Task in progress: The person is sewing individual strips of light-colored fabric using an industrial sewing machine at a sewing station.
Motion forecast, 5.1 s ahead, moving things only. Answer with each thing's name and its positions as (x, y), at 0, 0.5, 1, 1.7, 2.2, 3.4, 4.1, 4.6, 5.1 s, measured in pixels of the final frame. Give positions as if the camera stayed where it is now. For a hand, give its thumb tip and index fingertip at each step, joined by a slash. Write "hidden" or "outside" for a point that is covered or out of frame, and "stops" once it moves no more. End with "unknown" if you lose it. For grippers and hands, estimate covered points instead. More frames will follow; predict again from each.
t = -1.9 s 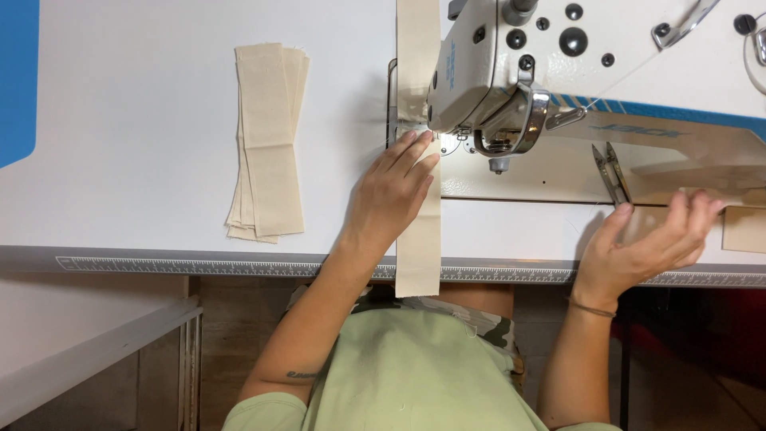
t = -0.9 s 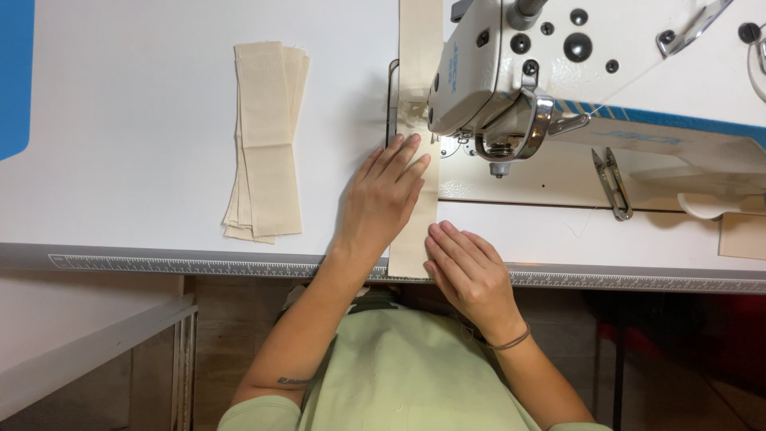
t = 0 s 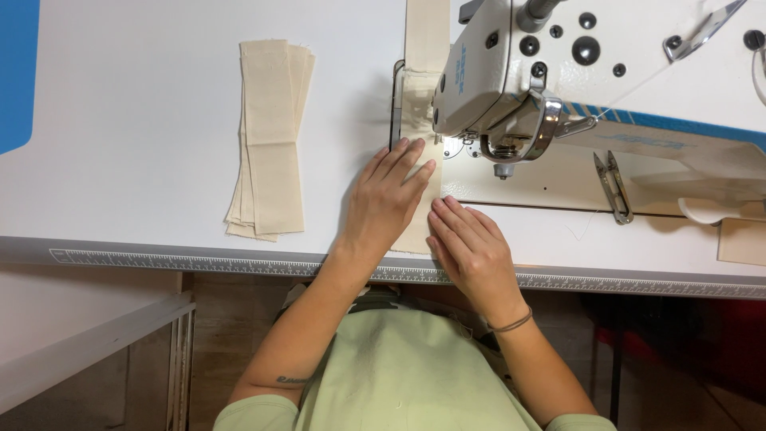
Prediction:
cream fabric strip: (419, 163) (420, 148) (421, 135) (419, 118) (420, 107) (421, 74) (421, 57) stops
left hand: (425, 180)/(434, 162) (425, 179)/(430, 156) (427, 179)/(427, 154) (427, 182)/(431, 159) (424, 180)/(432, 160) (422, 175)/(431, 152) (424, 167)/(427, 136) stops
right hand: (428, 235)/(426, 213) (430, 222)/(427, 201) (430, 209)/(430, 186) (430, 192)/(430, 165) (427, 196)/(429, 165) (426, 197)/(431, 161) (667, 218)/(711, 207) (659, 216)/(673, 205) (638, 216)/(740, 218)

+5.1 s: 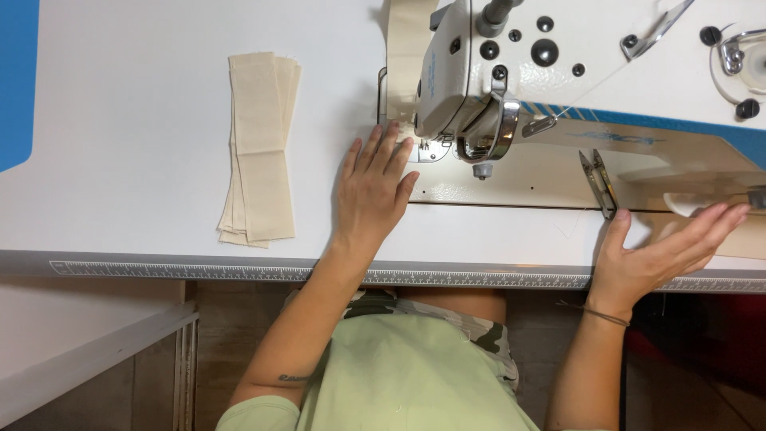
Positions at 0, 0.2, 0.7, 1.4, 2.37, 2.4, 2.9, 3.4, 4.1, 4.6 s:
cream fabric strip: (260, 147) (260, 147) (260, 149) (351, 193) (406, 223) stops
left hand: (416, 170)/(409, 139) (348, 149)/(334, 122) (270, 155)/(242, 146) (339, 206)/(318, 164) (418, 182)/(427, 157) (418, 182)/(428, 157) (422, 185)/(425, 158) (423, 187)/(425, 162) (420, 182)/(425, 155) (422, 182)/(425, 154)
right hand: (626, 210)/(725, 208) (622, 216)/(720, 212) (630, 219)/(696, 208) (535, 239)/(571, 223) (412, 212)/(423, 167) (413, 212)/(422, 168) (410, 214)/(424, 165) (409, 214)/(423, 169) (408, 207)/(420, 164) (408, 207)/(422, 163)

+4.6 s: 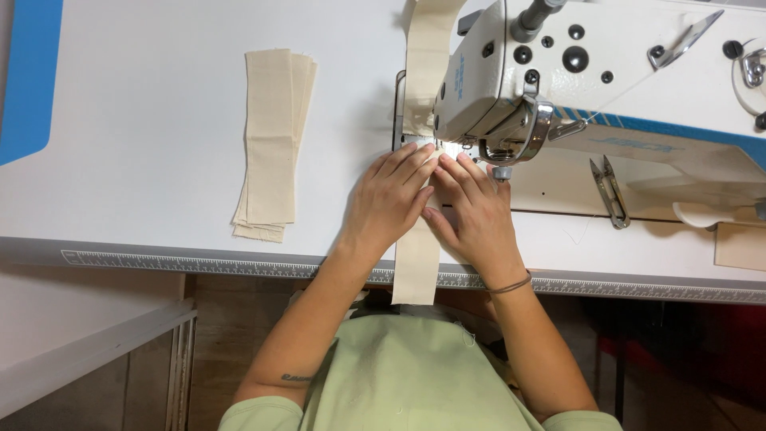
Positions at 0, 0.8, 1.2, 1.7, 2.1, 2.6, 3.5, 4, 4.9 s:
cream fabric strip: (418, 224) (420, 221) (421, 222) (420, 220) (421, 220) (421, 219) (419, 216) (420, 219) (421, 200)
sewing machine reverse lever: (705, 214) (705, 214) (705, 214) (705, 214) (705, 214) (705, 214) (687, 213) (699, 210) (695, 209)
right hand: (421, 209)/(435, 167) (424, 207)/(436, 164) (422, 210)/(437, 165) (420, 212)/(435, 170) (421, 211)/(436, 170) (576, 197)/(577, 186) (649, 220)/(648, 216) (642, 219)/(681, 211) (433, 266)/(431, 253)

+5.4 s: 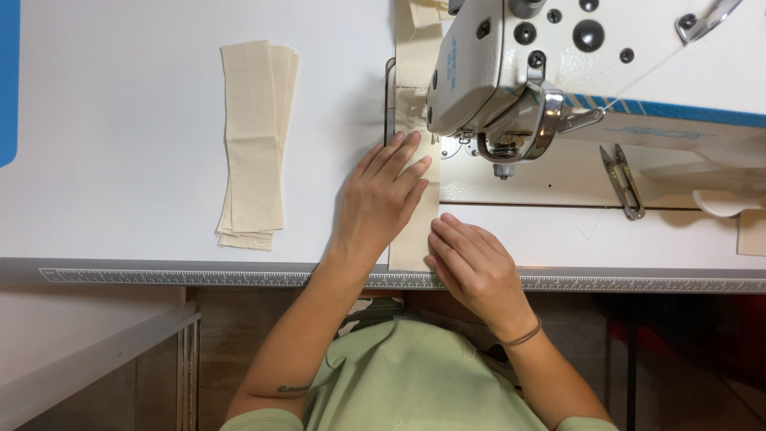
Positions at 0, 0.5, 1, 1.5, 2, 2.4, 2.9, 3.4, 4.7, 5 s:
cream fabric strip: (415, 180) (416, 158) (416, 139) (413, 123) (412, 112) (411, 100) (411, 69) (406, 58) stops
sewing machine reverse lever: (724, 202) (724, 202) (724, 202) (724, 202) (724, 202) (724, 202) (724, 202) (719, 203) (704, 200) (715, 198)
left hand: (429, 178)/(430, 157) (422, 175)/(431, 161) (432, 180)/(430, 159) (428, 178)/(427, 155) (422, 173)/(429, 156) (421, 174)/(430, 158) (425, 170)/(426, 139) (419, 169)/(421, 132) (423, 157)/(419, 122) (425, 163)/(419, 132)
right hand: (429, 252)/(427, 236) (428, 235)/(427, 217) (427, 217)/(429, 199) (424, 202)/(430, 178) (422, 203)/(425, 182) (421, 197)/(427, 163) (450, 201)/(464, 167) (655, 204)/(713, 193) (673, 208)/(663, 206) (659, 203)/(692, 197)

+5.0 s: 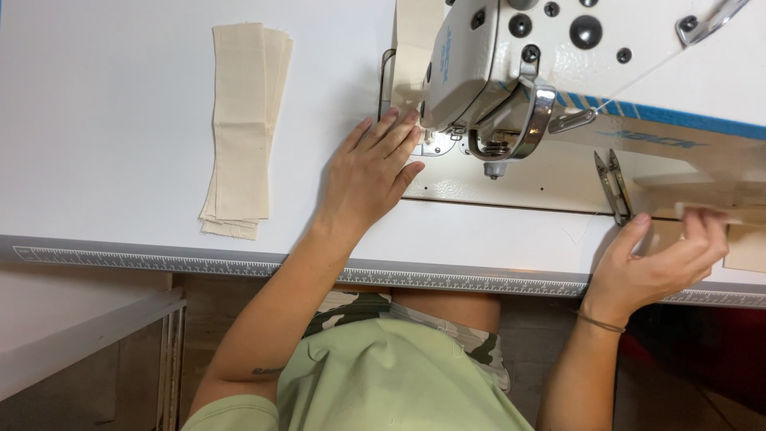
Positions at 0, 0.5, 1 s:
left hand: (422, 161)/(417, 128) (311, 121)/(285, 97) (255, 130)/(212, 105)
right hand: (654, 215)/(688, 211) (639, 229)/(699, 221) (638, 235)/(682, 220)

